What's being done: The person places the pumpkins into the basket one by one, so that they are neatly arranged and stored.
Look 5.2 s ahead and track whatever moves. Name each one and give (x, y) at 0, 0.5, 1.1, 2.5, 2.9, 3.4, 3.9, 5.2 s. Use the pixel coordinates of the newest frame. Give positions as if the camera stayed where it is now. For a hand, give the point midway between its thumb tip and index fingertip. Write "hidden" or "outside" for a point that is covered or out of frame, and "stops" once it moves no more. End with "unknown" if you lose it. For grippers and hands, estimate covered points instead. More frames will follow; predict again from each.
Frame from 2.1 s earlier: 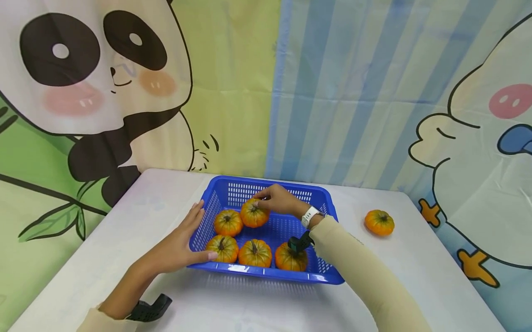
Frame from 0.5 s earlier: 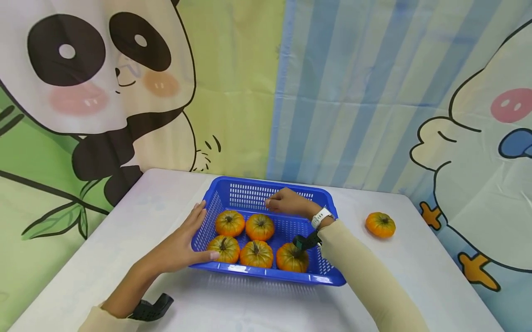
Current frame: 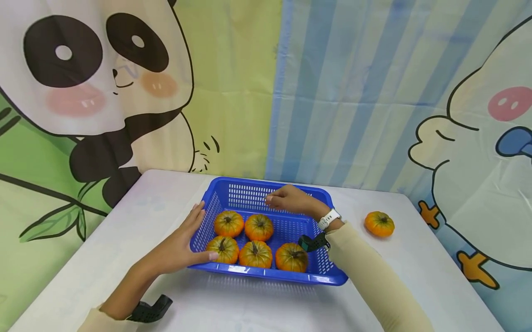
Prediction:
right hand: (265, 204) (283, 193) (307, 187) (358, 199) (364, 205) (383, 205) (402, 207) (383, 218)

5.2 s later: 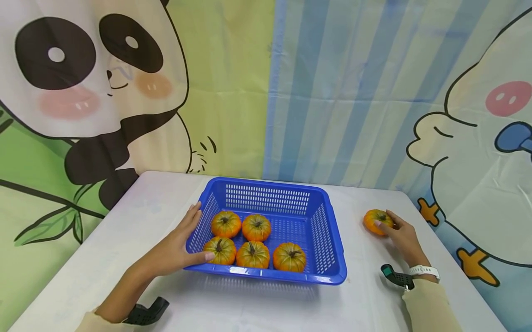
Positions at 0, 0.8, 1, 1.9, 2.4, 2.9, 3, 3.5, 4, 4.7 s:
small orange pumpkin: (378, 222) (375, 220) (374, 219) (359, 201) (345, 195) (330, 195) (327, 195) (316, 194) (305, 199) (298, 212)
right hand: (381, 216) (381, 215) (379, 214) (363, 195) (349, 190) (332, 190) (329, 190) (317, 190) (303, 195) (294, 207)

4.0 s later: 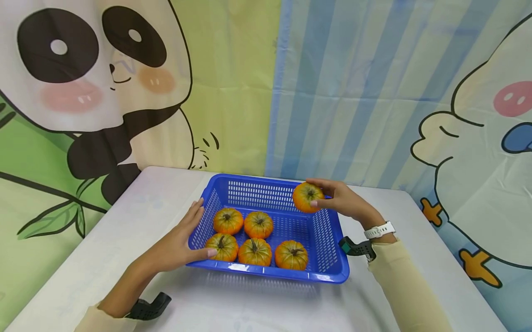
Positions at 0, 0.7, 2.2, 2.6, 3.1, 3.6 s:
small orange pumpkin: (308, 197) (300, 210) (288, 228) stops
right hand: (306, 194) (296, 205) (284, 224) (285, 224) (294, 213) unknown

